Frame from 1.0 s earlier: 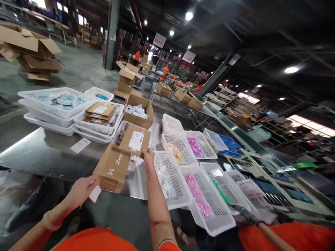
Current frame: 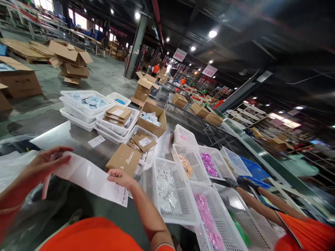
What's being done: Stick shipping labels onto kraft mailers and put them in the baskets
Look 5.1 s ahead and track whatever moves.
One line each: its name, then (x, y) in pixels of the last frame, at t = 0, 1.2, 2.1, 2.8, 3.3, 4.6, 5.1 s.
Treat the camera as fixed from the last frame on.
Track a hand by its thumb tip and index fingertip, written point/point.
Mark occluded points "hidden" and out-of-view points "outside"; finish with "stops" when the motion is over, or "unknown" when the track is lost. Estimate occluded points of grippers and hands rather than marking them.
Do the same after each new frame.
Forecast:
label backing paper strip: (79, 172) (3, 167) hidden hidden hidden hidden hidden
printed paper slip: (116, 192) (88, 180) (97, 149) (117, 145) (112, 141) hidden hidden
left hand: (74, 156)/(72, 152) (0, 159)/outside (94, 140)/(92, 142) (113, 143)/(110, 140) (108, 147)/(105, 144) unknown
right hand: (107, 180)/(107, 181) (85, 165)/(90, 169) (97, 157)/(106, 156) (119, 153)/(119, 158) (124, 150)/(124, 148) unknown

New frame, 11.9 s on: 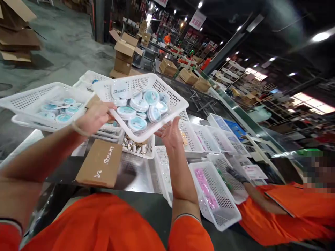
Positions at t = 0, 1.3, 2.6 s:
white basket of blue-lidded jars: (141, 105) (140, 132) (132, 124)
white basket of blue-lidded jars: (50, 104) (50, 104) (38, 96)
left hand: (114, 107)/(113, 107) (141, 162)/(138, 158) (70, 105)/(70, 101)
right hand: (172, 113)/(162, 116) (151, 130)/(153, 128) (119, 126)/(122, 129)

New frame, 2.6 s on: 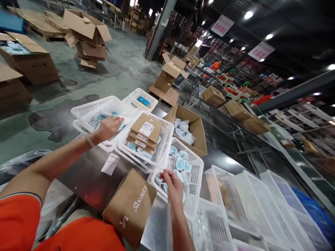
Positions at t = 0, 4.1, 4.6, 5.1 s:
white basket of blue-lidded jars: (102, 119) (47, 176) stops
strip of shipping labels: hidden (102, 127) (120, 144) (94, 156)
left hand: (122, 130)/(123, 126) (103, 126)/(101, 125) (118, 149)/(117, 149) (89, 161)/(85, 163)
right hand: (164, 170)/(162, 170) (125, 175)/(127, 168) (123, 141)/(124, 144) (169, 88)/(164, 91)

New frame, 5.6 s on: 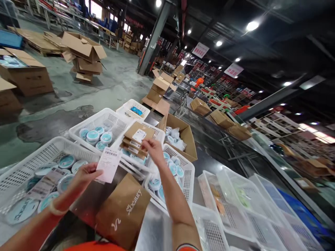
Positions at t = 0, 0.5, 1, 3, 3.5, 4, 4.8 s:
strip of shipping labels: (108, 165) (123, 196) outside hidden (84, 234) (90, 228) (68, 229)
kraft mailer: (125, 209) (125, 209) (125, 209) (125, 209) (120, 208) (125, 202) (106, 136)
white shipping label: hidden hidden hidden (127, 196) (126, 201) (128, 197) (108, 134)
left hand: (106, 170)/(105, 169) (122, 212)/(117, 199) outside unknown
right hand: (142, 139)/(142, 141) (139, 194)/(141, 196) outside (118, 209)/(115, 202) (142, 201)/(144, 186) (147, 217)/(146, 211) (112, 153)/(125, 142)

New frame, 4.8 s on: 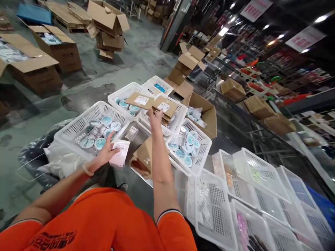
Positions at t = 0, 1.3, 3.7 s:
strip of shipping labels: (119, 153) (123, 173) (120, 164)
left hand: (122, 150)/(113, 133) (128, 181)/(125, 173) (121, 173)/(123, 161)
right hand: (148, 111)/(156, 107) (127, 176)/(125, 179) (134, 139)/(136, 135)

